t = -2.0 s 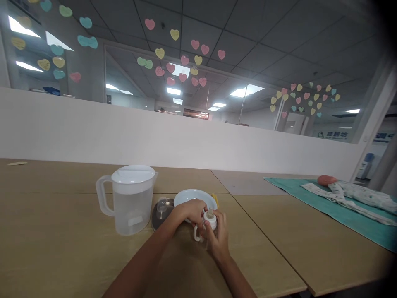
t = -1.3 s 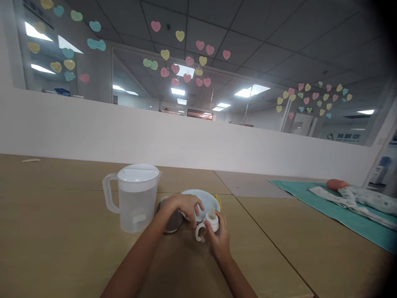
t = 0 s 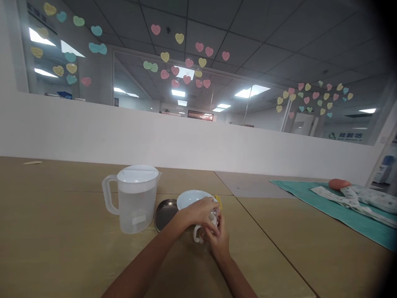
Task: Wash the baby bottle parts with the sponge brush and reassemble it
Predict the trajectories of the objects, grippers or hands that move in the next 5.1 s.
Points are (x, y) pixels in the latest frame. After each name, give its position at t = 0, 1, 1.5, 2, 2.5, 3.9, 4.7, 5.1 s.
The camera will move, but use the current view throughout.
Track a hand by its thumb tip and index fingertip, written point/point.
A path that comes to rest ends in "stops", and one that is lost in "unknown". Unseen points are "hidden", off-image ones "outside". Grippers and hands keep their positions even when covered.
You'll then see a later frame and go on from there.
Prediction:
clear bottle cap: (213, 217) (211, 213) (215, 204) (195, 206) hidden hidden (196, 209) (196, 209)
white screw collar: (213, 222) (211, 223) (214, 222) (209, 222) (209, 222) (209, 220) (208, 183) (212, 193)
clear silicone nipple: hidden hidden hidden (210, 215) (210, 216) (209, 214) (205, 177) (210, 187)
left hand: (219, 235)/(218, 217) (210, 229)/(220, 211) (214, 211)/(221, 200) (195, 216)/(199, 202) (212, 207)/(215, 207) (211, 231)/(216, 199) (213, 191)/(211, 182) (216, 201)/(216, 192)

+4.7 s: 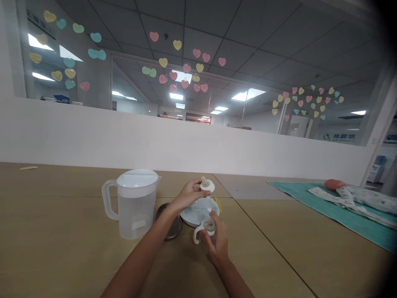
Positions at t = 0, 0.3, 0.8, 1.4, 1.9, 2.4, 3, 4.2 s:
white screw collar: (207, 186) (211, 196) (193, 177) (197, 183) (210, 204) (220, 211) (222, 211) (219, 213)
clear silicone nipple: (205, 180) (210, 191) (190, 172) (192, 182) (205, 202) hidden hidden hidden
left hand: (213, 194)/(211, 186) (216, 205)/(215, 195) (199, 180)/(197, 178) (201, 189)/(196, 183) (213, 211)/(208, 203) (222, 220)/(218, 214) (224, 221)/(219, 213) (220, 214)/(217, 215)
right hand: (205, 230)/(210, 214) (208, 226)/(208, 211) (220, 218)/(214, 208) (219, 209)/(208, 213) (219, 209)/(213, 208) (221, 212)/(216, 204) stops

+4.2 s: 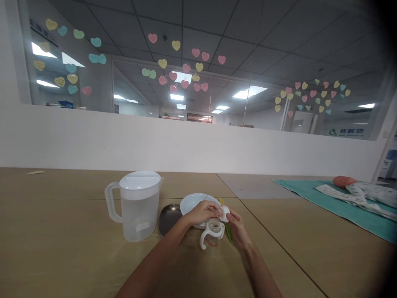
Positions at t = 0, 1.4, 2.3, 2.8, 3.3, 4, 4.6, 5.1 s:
clear plastic pitcher: (140, 207) (140, 207) (145, 200) (155, 196) (163, 192) (182, 196) (153, 194) (143, 199)
white screw collar: (224, 214) (217, 216) (216, 216) (216, 215) (216, 215) (217, 216) (206, 215) (206, 215)
left hand: (225, 214)/(222, 216) (117, 161)/(126, 167) (129, 174)/(127, 170) (165, 170)/(164, 166) (179, 172)/(176, 162) (202, 178)/(201, 166) (134, 160)/(139, 163) (123, 171)/(126, 170)
right hand: (227, 214)/(221, 206) (219, 215)/(219, 211) stops

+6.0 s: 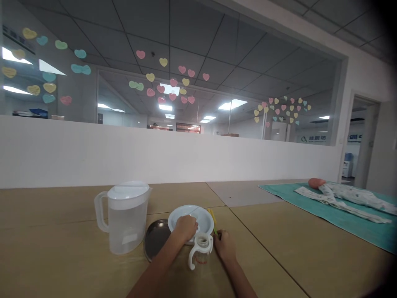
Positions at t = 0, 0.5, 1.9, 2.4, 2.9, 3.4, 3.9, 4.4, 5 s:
clear bottle cap: (185, 227) (185, 227) (185, 227) (185, 227) (185, 227) (188, 225) (190, 222) (193, 204) (172, 202)
straw with white weighted ball: hidden (194, 207) (195, 197) (174, 222) (152, 249) stops
yellow sponge brush with green handle: (215, 225) (218, 218) (211, 212) (212, 211) (212, 211) (211, 212) (211, 213) (205, 217) (212, 212)
left hand: (197, 221)/(195, 224) (192, 218)/(195, 213) (196, 199)/(195, 197) (165, 211)/(168, 212) unknown
right hand: (217, 234)/(215, 234) (222, 231)/(219, 228) (218, 225)/(217, 226) (219, 225)/(218, 225) (218, 225)/(217, 227) (219, 226)/(217, 227) (219, 227)/(217, 228) (216, 230)/(212, 227) (220, 227)/(218, 224)

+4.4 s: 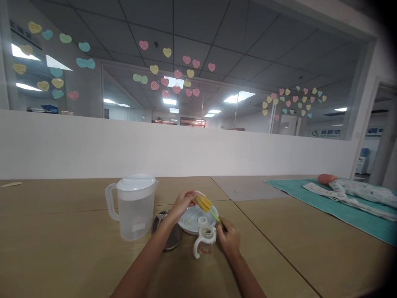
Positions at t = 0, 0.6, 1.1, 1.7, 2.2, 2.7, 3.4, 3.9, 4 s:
clear bottle cap: (198, 197) (178, 194) (175, 202) (170, 215) stops
white screw collar: (202, 221) (202, 221) (202, 221) (202, 221) (202, 221) (202, 221) (201, 221) (200, 200) (198, 196)
yellow sponge brush with green handle: (210, 209) (216, 205) (214, 205) (212, 206) (213, 207) (218, 205) (217, 205) (215, 205) (212, 208)
left hand: (195, 192)/(195, 192) (177, 195)/(179, 186) (173, 212)/(176, 210) (189, 214)/(192, 212) (176, 218)/(181, 209) unknown

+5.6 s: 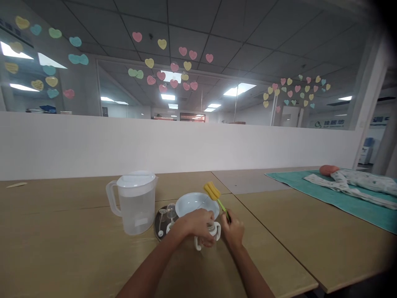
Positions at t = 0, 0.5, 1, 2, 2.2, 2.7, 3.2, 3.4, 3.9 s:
baby bottle with white handles: (207, 237) (188, 196) (187, 197) (208, 211) (211, 233) (208, 233) stops
yellow sponge brush with green handle: (218, 199) (207, 200) (203, 208) (223, 215) (222, 216) (221, 219) (223, 218) (222, 217) (224, 230)
thin wire straw brush: (193, 212) (193, 212) hidden hidden hidden hidden (198, 208) (205, 209) (207, 210)
left hand: (214, 245)/(214, 224) (193, 202)/(195, 188) (192, 202)/(203, 200) (210, 207)/(206, 182) (218, 233)/(222, 205) (212, 215)/(209, 212) (197, 211)/(200, 212) (200, 211)/(205, 213) (201, 213)/(208, 213)
right hand: (225, 212)/(223, 211) (220, 217)/(215, 208) (217, 218)/(208, 211) (228, 218)/(225, 214) (224, 221)/(223, 219) (223, 219)/(222, 223) (227, 212)/(223, 217) (224, 209)/(220, 211) (224, 208)/(221, 205)

